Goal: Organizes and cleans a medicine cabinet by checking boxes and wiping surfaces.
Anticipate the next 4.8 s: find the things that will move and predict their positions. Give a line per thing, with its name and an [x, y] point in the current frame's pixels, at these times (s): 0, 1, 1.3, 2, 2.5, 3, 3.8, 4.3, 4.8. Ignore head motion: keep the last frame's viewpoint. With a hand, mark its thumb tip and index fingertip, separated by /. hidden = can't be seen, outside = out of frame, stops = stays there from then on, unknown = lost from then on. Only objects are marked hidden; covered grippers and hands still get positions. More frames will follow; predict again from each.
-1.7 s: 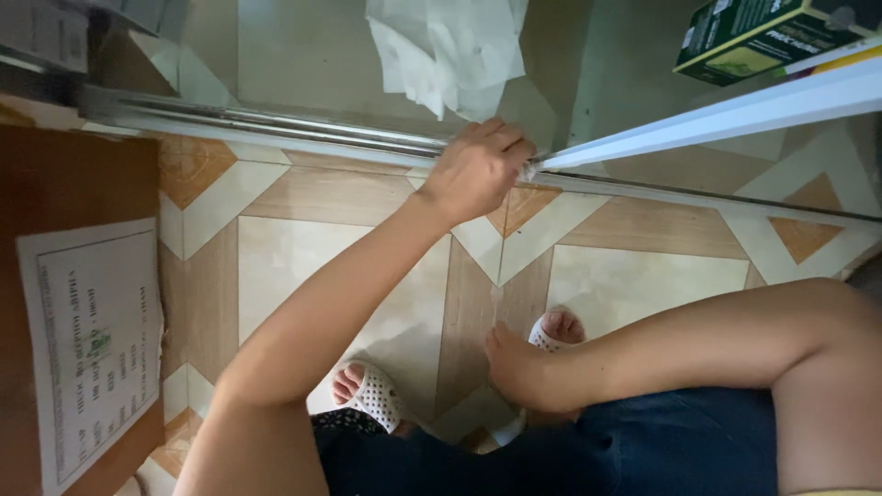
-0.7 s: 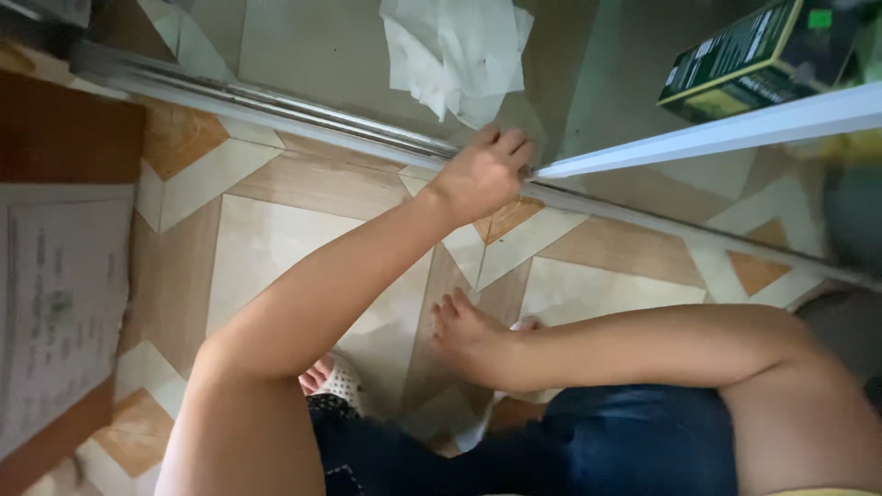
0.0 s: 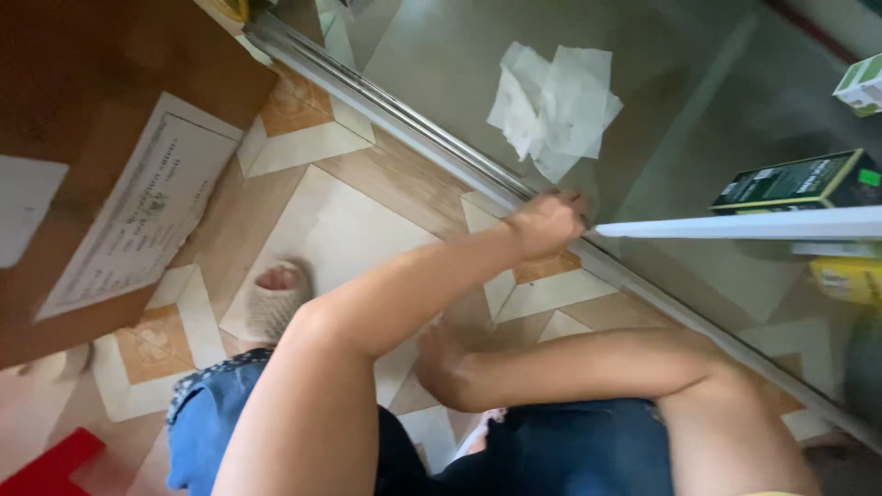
left hand: [560, 230]/[568, 222] [634, 296]/[655, 281] [627, 288]/[648, 271] [574, 246]/[604, 247] [523, 216]/[544, 209] [490, 229]/[514, 200] [393, 190]/[408, 169] [287, 112]/[283, 98] [279, 126]/[286, 99]
right hand: [448, 373]/[450, 365] [505, 423]/[496, 370] [436, 473]/[427, 423] [394, 481]/[376, 441] [409, 487]/[395, 428] [412, 478]/[396, 431] [446, 490]/[434, 443] [432, 494]/[420, 432] outside/[414, 430]

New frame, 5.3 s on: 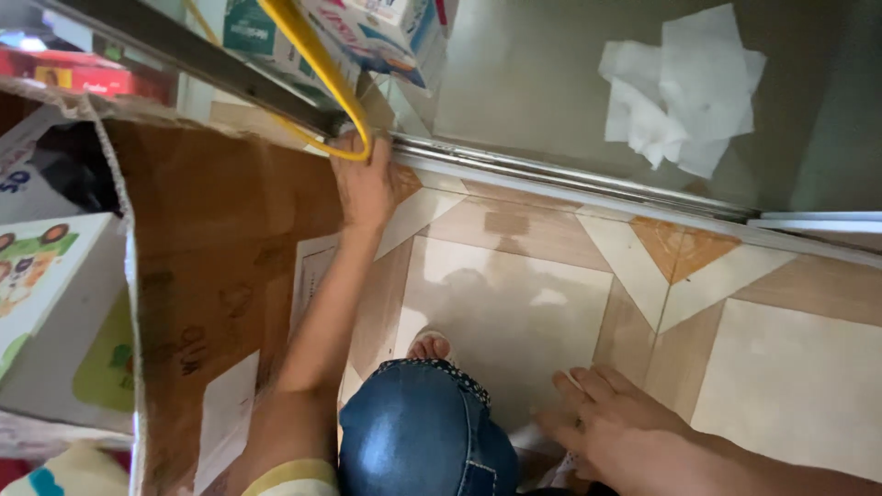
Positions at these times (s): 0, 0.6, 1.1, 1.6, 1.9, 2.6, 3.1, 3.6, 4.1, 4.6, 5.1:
small folded white wipe: hidden hidden hidden hidden hidden [517, 160] [593, 230] [613, 226] [590, 245] [611, 235] [629, 227]
left hand: [390, 163]/[384, 135] [390, 120]/[392, 119] [659, 200]/[658, 195] [619, 197]/[625, 184] [418, 143]/[425, 130] [486, 145]/[489, 142] [571, 211]/[575, 210] [586, 253]/[584, 257] [573, 214]/[572, 213] [604, 255]/[619, 202] [617, 265]/[632, 215]
right hand: [581, 466]/[542, 413] [593, 475]/[552, 408] [600, 490]/[566, 429] [592, 477]/[560, 416] [587, 468]/[550, 401] [603, 329]/[579, 273] [635, 234]/[605, 207] [636, 279]/[618, 249] [622, 260]/[626, 252] [643, 231]/[622, 236] [668, 218]/[608, 235]

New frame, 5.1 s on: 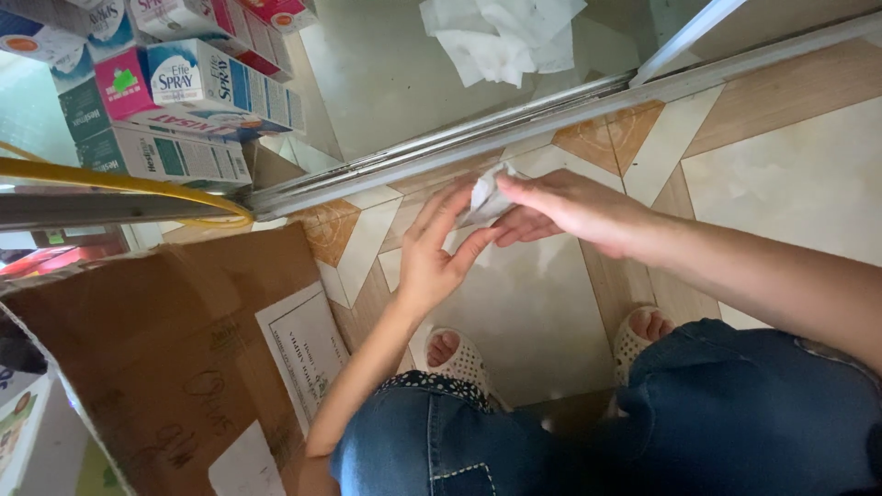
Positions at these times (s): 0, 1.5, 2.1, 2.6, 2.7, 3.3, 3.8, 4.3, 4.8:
small folded white wipe: [488, 197] [484, 214] [474, 197] [564, 108] [563, 106] hidden hidden hidden [541, 141]
left hand: [496, 234]/[479, 188] [471, 212]/[485, 204] [477, 203]/[476, 187] [550, 115]/[568, 99] [546, 115]/[564, 94] [557, 110]/[571, 93] [554, 125]/[558, 112] [564, 116]/[574, 99] [579, 174]/[571, 137]
right hand: [504, 176]/[489, 208] [495, 209]/[504, 202] [514, 258]/[524, 220] [552, 372]/[503, 332] [552, 374]/[503, 332] [551, 370]/[509, 328] [556, 366]/[507, 325] [557, 364]/[507, 325] [560, 373]/[509, 331]

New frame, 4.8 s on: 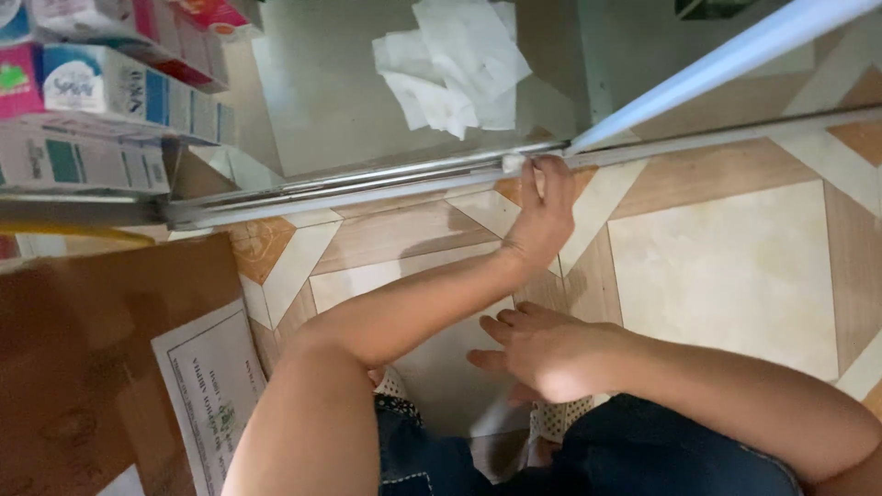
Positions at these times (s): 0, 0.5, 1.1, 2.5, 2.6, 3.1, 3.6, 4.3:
small folded white wipe: [515, 165] [511, 170] [505, 177] [470, 185] [456, 187] hidden hidden hidden
left hand: [551, 201]/[546, 164] [551, 199]/[552, 163] [552, 193]/[554, 161] [515, 199]/[508, 184] [502, 201]/[494, 185] [405, 220]/[407, 194] [265, 240]/[258, 220] [258, 256]/[254, 223]

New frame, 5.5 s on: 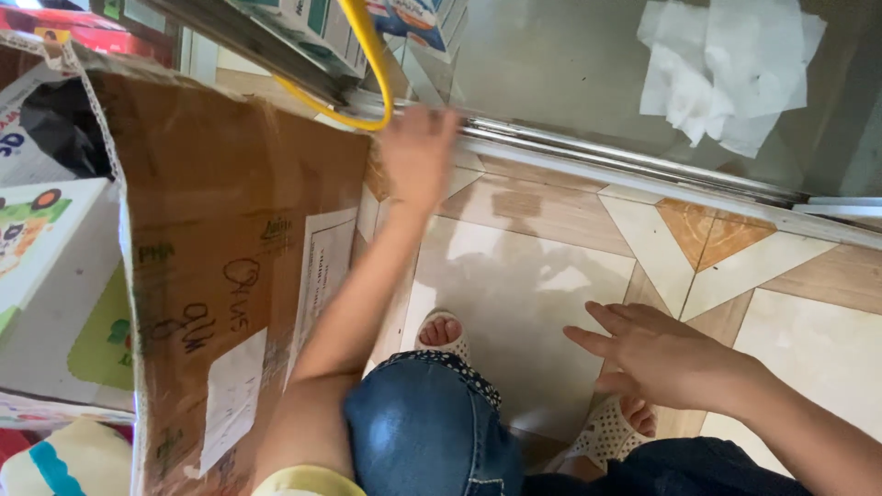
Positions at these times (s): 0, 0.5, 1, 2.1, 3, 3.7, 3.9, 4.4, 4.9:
small folded white wipe: hidden hidden [660, 112] [711, 245] hidden hidden hidden hidden hidden
left hand: [442, 129]/[441, 115] [601, 162]/[607, 154] [623, 107]/[647, 97] [686, 253]/[686, 247] [749, 193]/[734, 177] outside outside [730, 347]/[853, 331] [862, 214]/[881, 86]
right hand: [598, 385]/[565, 328] [598, 382]/[561, 327] [602, 380]/[567, 316] [728, 289]/[717, 264] outside outside outside [790, 221]/[718, 173] [816, 228]/[816, 99]

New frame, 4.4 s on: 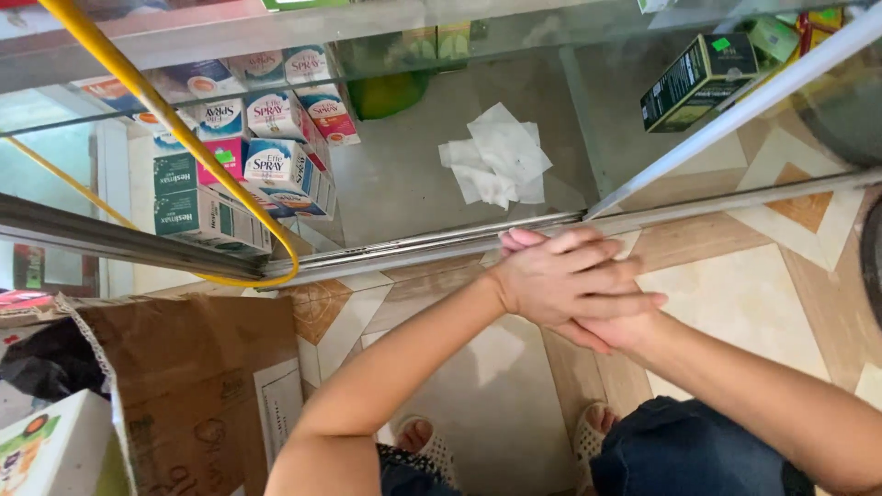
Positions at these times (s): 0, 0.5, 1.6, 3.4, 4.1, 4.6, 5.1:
light green medicine box with pink stripe: hidden hidden hidden hidden [491, 230] [483, 269] [475, 302]
left hand: [611, 350]/[660, 305] [600, 237]/[574, 166] [578, 282]/[567, 295] [389, 34]/[391, 19] [465, 250]/[463, 165] [423, 299]/[401, 180] [416, 328]/[449, 195]
right hand: [589, 250]/[539, 235] [567, 260]/[540, 186] [516, 341]/[514, 282] [474, 455]/[455, 433] [536, 311]/[548, 197] [537, 363]/[546, 287] [510, 367]/[556, 334]

